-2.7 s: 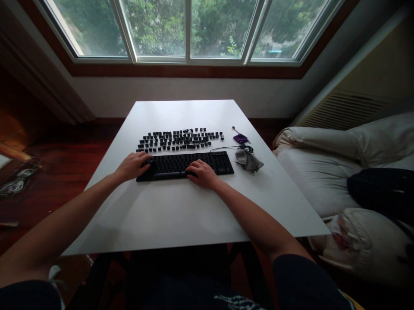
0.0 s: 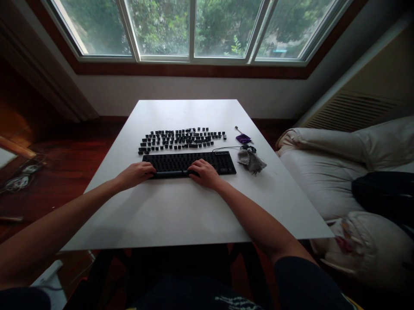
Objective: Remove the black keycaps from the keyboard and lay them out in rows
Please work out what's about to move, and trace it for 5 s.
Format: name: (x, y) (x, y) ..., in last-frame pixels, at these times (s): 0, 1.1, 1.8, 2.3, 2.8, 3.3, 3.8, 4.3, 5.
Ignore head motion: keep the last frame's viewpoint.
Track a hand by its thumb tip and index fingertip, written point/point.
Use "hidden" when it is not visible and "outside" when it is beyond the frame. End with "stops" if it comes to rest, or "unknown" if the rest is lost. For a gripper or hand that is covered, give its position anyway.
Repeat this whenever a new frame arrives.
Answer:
black keycap: (147, 152) (147, 150) (146, 163) (146, 173) (148, 173) hidden hidden hidden hidden
black keycap: (140, 152) (140, 152) (140, 152) (140, 152) (140, 152) (140, 152) (140, 152) (139, 156) (141, 171)
left hand: (153, 174)/(156, 174) (145, 153)/(150, 153) (147, 165)/(149, 162) (148, 174)/(150, 172) (148, 175)/(149, 173) (143, 167)/(144, 164) (141, 156)/(143, 152) (139, 159)/(141, 157) (141, 174)/(145, 173)

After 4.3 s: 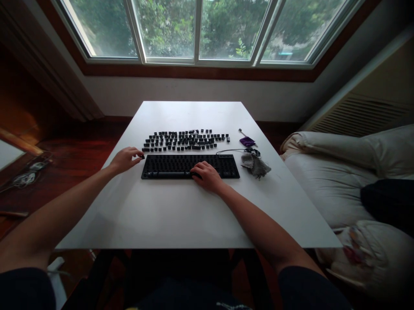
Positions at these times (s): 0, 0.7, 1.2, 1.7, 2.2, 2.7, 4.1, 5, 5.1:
black keycap: (142, 157) (144, 172) (143, 173) (143, 173) hidden hidden hidden hidden hidden
wide black keycap: (146, 149) (146, 149) (146, 149) (146, 149) (146, 149) (146, 148) (147, 167) (147, 169) (146, 170)
left hand: (142, 159)/(144, 157) (144, 175)/(147, 174) (143, 175)/(146, 174) (143, 174)/(146, 176) (144, 166)/(146, 165) (146, 152)/(148, 149) (148, 171)/(148, 170) (148, 169)/(138, 173) (149, 169)/(139, 174)

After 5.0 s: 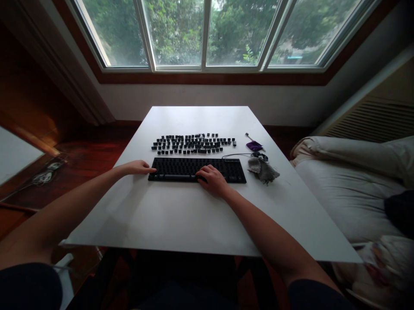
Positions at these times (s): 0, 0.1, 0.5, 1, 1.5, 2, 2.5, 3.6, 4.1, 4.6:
black keycap: (159, 152) (159, 152) (159, 152) (159, 152) (159, 151) (161, 152) (166, 158) (170, 165) (171, 166) (153, 156)
left hand: (155, 171)/(146, 175) (156, 171)/(147, 176) (156, 171)/(148, 176) (158, 153)/(159, 151) (159, 153)/(161, 151) (159, 155)/(161, 152) (166, 159)/(167, 157) (170, 166)/(174, 163) (170, 167)/(175, 164) (155, 155)/(154, 152)

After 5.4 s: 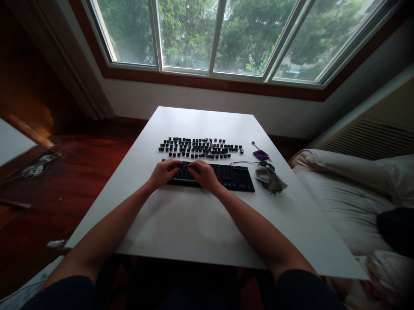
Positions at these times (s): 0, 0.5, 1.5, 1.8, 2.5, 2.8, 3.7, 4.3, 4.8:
left hand: (179, 169)/(182, 163) (181, 169)/(184, 165) (182, 169)/(186, 167) (182, 169)/(186, 167) (183, 171)/(183, 166) (183, 170)/(183, 166) (183, 171)/(184, 167) (182, 169)/(182, 165) (166, 162)/(168, 161)

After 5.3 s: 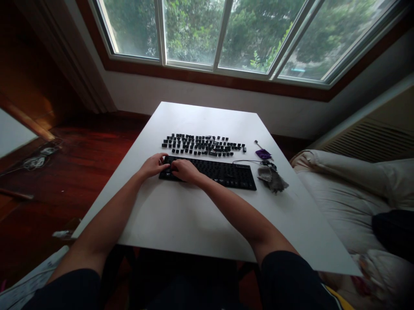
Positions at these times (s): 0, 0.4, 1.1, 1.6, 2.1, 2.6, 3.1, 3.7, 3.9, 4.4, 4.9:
left hand: (169, 165)/(169, 156) (169, 164)/(169, 156) (169, 162)/(169, 156) (168, 160)/(168, 153) (165, 158)/(167, 153) stops
right hand: (174, 172)/(174, 171) (175, 171)/(173, 171) (173, 182)/(171, 170) (175, 178)/(172, 168) (177, 156)/(176, 154) (173, 150)/(171, 148) (175, 150)/(170, 149) (173, 149)/(168, 151) stops

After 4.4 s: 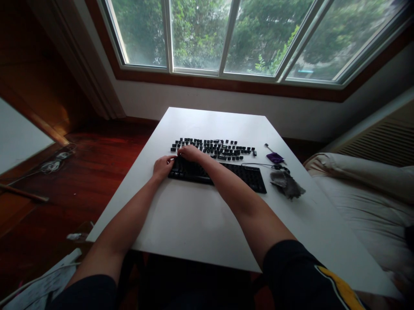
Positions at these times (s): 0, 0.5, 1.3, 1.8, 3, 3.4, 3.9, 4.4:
black keycap: (179, 154) (179, 154) (183, 150) (184, 168) (187, 171) hidden hidden hidden
left hand: (173, 161)/(176, 157) (174, 160)/(177, 157) (173, 160)/(176, 157) (174, 161)/(176, 157) (174, 160)/(177, 157) (174, 161)/(177, 157) (175, 160)/(178, 157) (189, 155)/(191, 153)
right hand: (183, 155)/(179, 156) (181, 154)/(178, 156) (184, 153)/(181, 152) (187, 172)/(184, 170) (188, 179)/(186, 170) (190, 179)/(185, 171) (191, 179)/(187, 176) (203, 174)/(199, 173)

